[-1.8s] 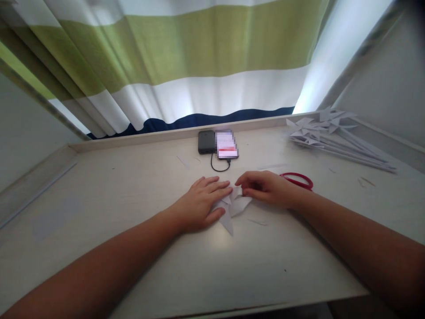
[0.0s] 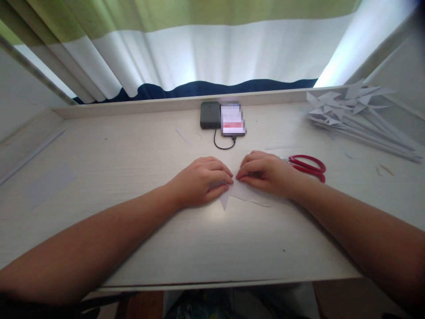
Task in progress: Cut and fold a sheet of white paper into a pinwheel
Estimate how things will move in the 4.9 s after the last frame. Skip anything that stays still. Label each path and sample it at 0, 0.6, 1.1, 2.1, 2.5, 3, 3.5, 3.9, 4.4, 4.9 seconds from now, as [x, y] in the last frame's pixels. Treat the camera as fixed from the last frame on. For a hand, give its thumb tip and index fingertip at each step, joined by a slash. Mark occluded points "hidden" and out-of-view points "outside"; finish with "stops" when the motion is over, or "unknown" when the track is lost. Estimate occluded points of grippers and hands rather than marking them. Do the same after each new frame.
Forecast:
left hand: [227, 187]/[235, 185] [228, 188]/[239, 185] [225, 185]/[240, 185] [227, 189]/[239, 184] [226, 190]/[239, 184] [225, 189]/[238, 177] [225, 188]/[238, 185] [224, 186]/[236, 187] [223, 187]/[233, 187] [223, 185]/[232, 185]
right hand: [243, 179]/[238, 182] [243, 178]/[238, 182] [243, 179]/[239, 182] [248, 178]/[243, 176] [256, 192]/[243, 183] [258, 200]/[243, 187] [248, 199]/[239, 183] [242, 205]/[238, 186] [241, 202]/[241, 189] [228, 211]/[236, 181]

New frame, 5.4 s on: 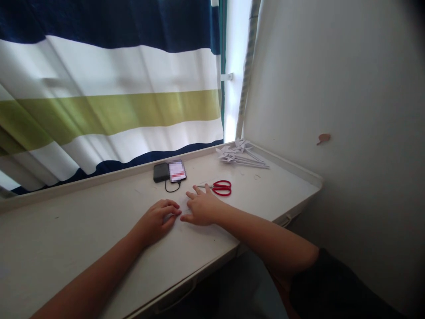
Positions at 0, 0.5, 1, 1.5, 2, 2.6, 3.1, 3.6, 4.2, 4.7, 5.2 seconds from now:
left hand: [176, 216]/[181, 215] [175, 218]/[182, 216] [175, 218]/[182, 213] [174, 218]/[180, 210] [170, 212]/[172, 206] [172, 215]/[173, 209] [173, 215]/[174, 209] [174, 213]/[174, 209] [174, 213]/[171, 206] [175, 214]/[170, 207] [175, 215]/[173, 211]
right hand: [179, 220]/[186, 206] [185, 211]/[188, 204] [199, 226]/[193, 209] [190, 207]/[183, 205] [190, 207]/[178, 210] [185, 213]/[176, 214] [183, 214]/[179, 215] [181, 212]/[180, 211] [181, 210]/[175, 205] [181, 210]/[175, 210] [181, 210]/[177, 211]

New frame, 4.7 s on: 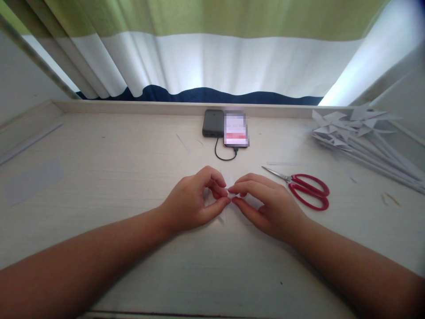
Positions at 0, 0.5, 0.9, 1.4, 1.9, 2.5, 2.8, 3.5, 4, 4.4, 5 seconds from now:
left hand: [226, 201]/[223, 190] [225, 202]/[225, 195] [230, 206]/[228, 197] [230, 204]/[229, 198] [230, 205]/[235, 196] [228, 206]/[229, 197] stops
right hand: [238, 201]/[229, 196] [236, 200]/[231, 198] [236, 201]/[230, 199] [234, 201]/[232, 200] [234, 201]/[234, 201] [235, 203]/[234, 205] [235, 202]/[234, 203] [234, 202]/[234, 203] [235, 201]/[235, 203] [240, 200]/[240, 202] [238, 202]/[235, 206]

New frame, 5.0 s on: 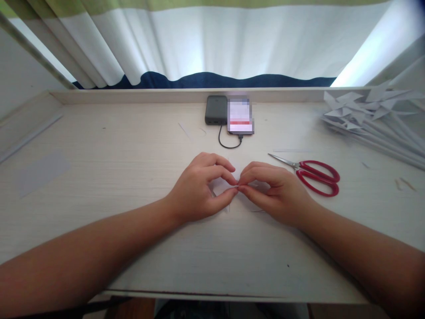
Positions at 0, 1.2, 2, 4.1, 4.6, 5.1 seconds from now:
red-handled scissors: [305, 171] [305, 171] [305, 171] [368, 118] [344, 161] [316, 164]
left hand: [234, 190]/[236, 187] [231, 192]/[233, 193] [234, 190]/[234, 189] [235, 186]/[233, 188] [237, 191]/[235, 193] [240, 197]/[239, 198]
right hand: [244, 189]/[241, 192] [244, 188]/[242, 190] [244, 191]/[239, 193] [364, 119]/[367, 95] unknown

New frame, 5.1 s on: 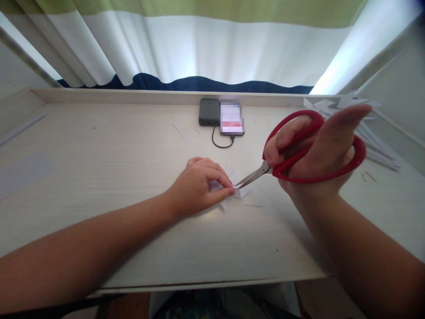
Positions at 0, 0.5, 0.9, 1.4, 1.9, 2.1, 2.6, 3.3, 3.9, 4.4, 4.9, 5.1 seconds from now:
white folded paper pinwheel: [230, 188] [230, 189] [231, 189] [231, 189] [233, 189] [233, 189] [229, 187] [229, 187] [228, 179] [228, 172] stops
red-handled scissors: [294, 157] [291, 158] [290, 157] [289, 157] [290, 153] [297, 154] [290, 155] [263, 168] [272, 161] stops
left hand: [233, 192]/[232, 193] [233, 193]/[232, 193] [234, 193]/[233, 194] [234, 193]/[233, 194] [234, 192]/[233, 195] [234, 192]/[232, 194] [224, 188]/[232, 184] [222, 190]/[223, 186] [225, 178]/[220, 176] [225, 177]/[228, 166] [227, 179]/[229, 176] [228, 178]/[229, 177]
right hand: [376, 93]/[286, 148] [352, 91]/[281, 146] [340, 102]/[279, 149] [339, 100]/[283, 147] [343, 98]/[286, 142] [350, 95]/[293, 147] [267, 149]/[276, 155] [262, 169]/[258, 169] [234, 187]/[238, 180] [236, 180]/[234, 178] stops

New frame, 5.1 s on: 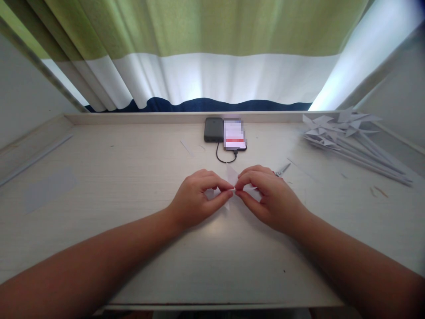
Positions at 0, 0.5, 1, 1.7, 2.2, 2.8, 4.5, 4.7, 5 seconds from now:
white folded paper pinwheel: [234, 189] [234, 189] [233, 188] [231, 190] [231, 194] [231, 195] [239, 202] [240, 205] [242, 208]
red-handled scissors: [275, 175] [275, 175] [275, 175] [275, 175] [275, 175] [275, 175] [330, 189] [317, 189] [306, 189]
left hand: [232, 193]/[234, 192] [232, 195]/[236, 191] [231, 192]/[231, 185] [232, 195]/[231, 195] [233, 199]/[229, 200] [232, 198]/[229, 202] [236, 206]/[235, 208] [238, 209]/[237, 211] [239, 213]/[239, 215]

